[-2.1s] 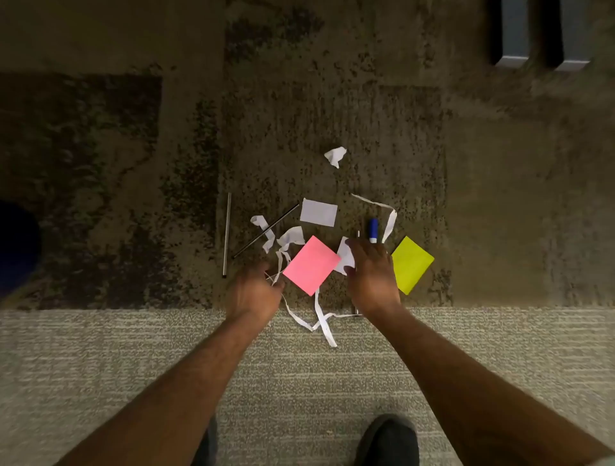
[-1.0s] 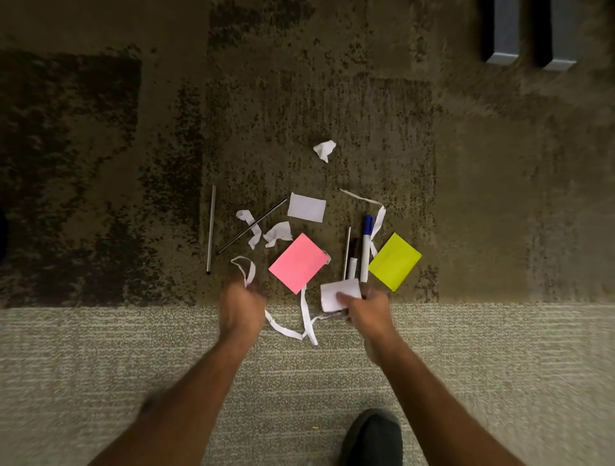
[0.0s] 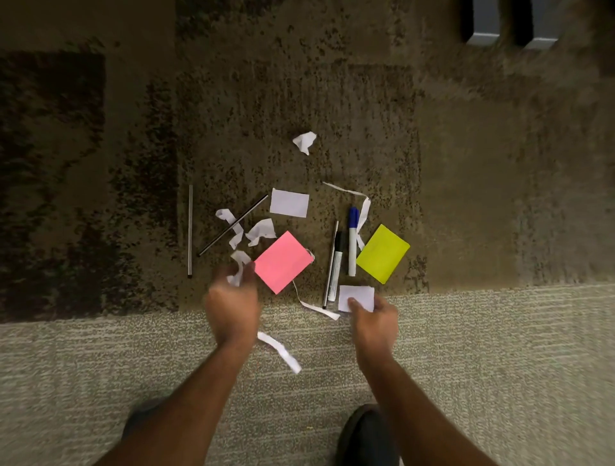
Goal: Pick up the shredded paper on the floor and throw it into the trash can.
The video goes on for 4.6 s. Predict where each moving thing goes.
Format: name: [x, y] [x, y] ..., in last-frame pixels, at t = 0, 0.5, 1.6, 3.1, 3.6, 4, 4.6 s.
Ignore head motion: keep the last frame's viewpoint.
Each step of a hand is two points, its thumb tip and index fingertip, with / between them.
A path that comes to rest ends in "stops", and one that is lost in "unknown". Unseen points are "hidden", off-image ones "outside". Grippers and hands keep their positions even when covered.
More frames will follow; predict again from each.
long white paper strip: [269, 341] [233, 335] [162, 353] outside outside outside outside
white rectangular paper piece: [357, 298] [369, 296] [314, 291] hidden hidden hidden hidden
twisted white paper scrap: [233, 226] [238, 226] [99, 236] outside outside outside hidden
folded white paper scrap: [260, 231] [260, 226] [116, 206] outside outside outside hidden
striped silver pencil: [234, 225] [236, 218] hidden outside outside outside outside
left hand: [254, 263]/[241, 267] [258, 228]/[237, 213] [103, 234]/[95, 227] outside outside outside outside
right hand: [351, 300]/[356, 297] [364, 304]/[369, 303] [300, 307]/[311, 293] outside outside outside outside

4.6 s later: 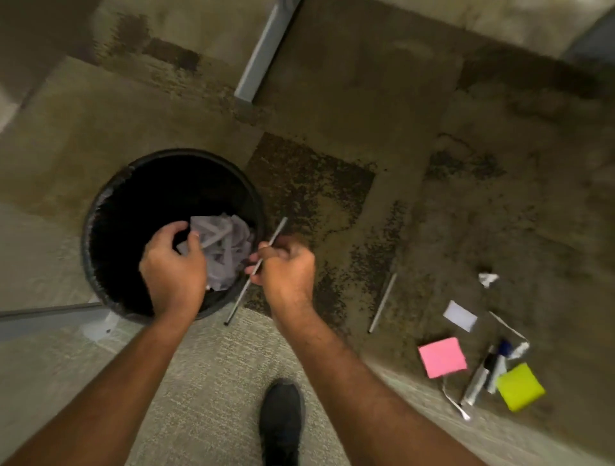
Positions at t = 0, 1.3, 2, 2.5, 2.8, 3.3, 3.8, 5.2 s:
thin twisted paper strip: [452, 400] [451, 399] [464, 386] [490, 293] [476, 302] [480, 301] [491, 310] [117, 209]
bent white paper strip: [520, 346] [520, 346] [549, 345] [526, 284] [489, 278] [503, 281] [541, 320] [199, 268]
crumpled white paper ball: [487, 280] [487, 280] [487, 280] [487, 280] [487, 280] [502, 283] [545, 308] [209, 211]
white rectangular paper piece: [460, 315] [460, 315] [460, 315] [460, 315] [460, 315] [466, 320] [466, 316] [125, 235]
striped silver pencil: [256, 271] [473, 392] stops
left hand: [194, 232]/[187, 224] [454, 390]/[448, 399] [470, 399]/[472, 400] [478, 321]/[485, 321] [462, 320]/[464, 319] [460, 320]/[463, 323] [460, 323]/[461, 323] [130, 252]/[131, 253]
right hand: [263, 247]/[263, 246] [514, 368]/[509, 372] [553, 357]/[545, 362] [529, 293]/[524, 291] [484, 285]/[494, 269] [497, 287]/[498, 287] [534, 309]/[542, 317] [187, 218]/[198, 216]

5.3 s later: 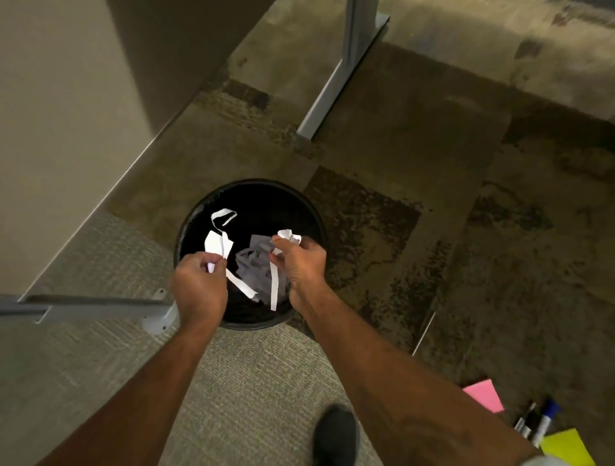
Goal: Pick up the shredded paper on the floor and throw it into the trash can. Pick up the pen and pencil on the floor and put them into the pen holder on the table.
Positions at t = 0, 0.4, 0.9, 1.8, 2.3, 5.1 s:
thin twisted paper strip: [221, 219] [252, 274] hidden hidden hidden hidden
white rectangular paper piece: [218, 246] [240, 254] hidden hidden hidden hidden
striped silver pencil: [424, 334] [424, 334] [424, 334] [425, 340] [450, 354] hidden
striped silver pencil: [525, 418] [525, 418] [525, 418] [525, 418] [519, 429] hidden
left hand: [221, 260]/[222, 261] [239, 268]/[229, 261] [376, 295]/[375, 286] [429, 350]/[419, 351] [446, 364]/[443, 362] unknown
right hand: [272, 241]/[280, 241] [277, 248]/[289, 243] [396, 301]/[393, 299] [521, 427]/[523, 433] [514, 428]/[513, 427] unknown

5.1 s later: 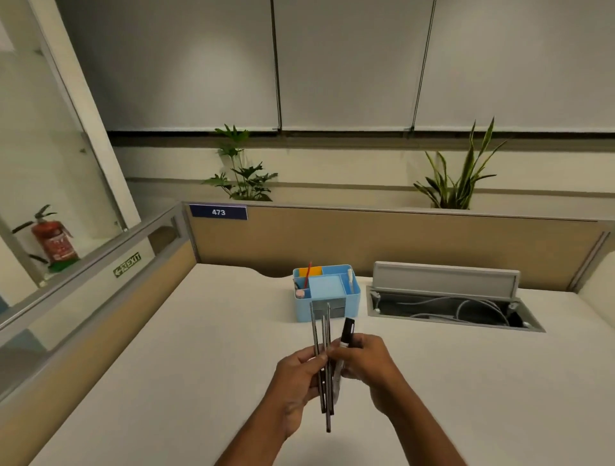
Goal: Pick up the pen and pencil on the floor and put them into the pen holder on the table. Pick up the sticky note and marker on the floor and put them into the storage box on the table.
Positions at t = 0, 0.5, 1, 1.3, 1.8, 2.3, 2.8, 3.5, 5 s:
striped silver pencil: hidden hidden [295, 258] [296, 264] [293, 277] [292, 279] [292, 279] hidden hidden
striped silver pencil: hidden hidden [292, 254] [293, 263] [291, 276] [290, 277] [290, 277] hidden hidden
striped silver pencil: hidden hidden [298, 254] [298, 263] [294, 276] [294, 278] [294, 278] hidden hidden
black-capped white marker: hidden hidden [357, 264] [355, 276] [347, 275] stops

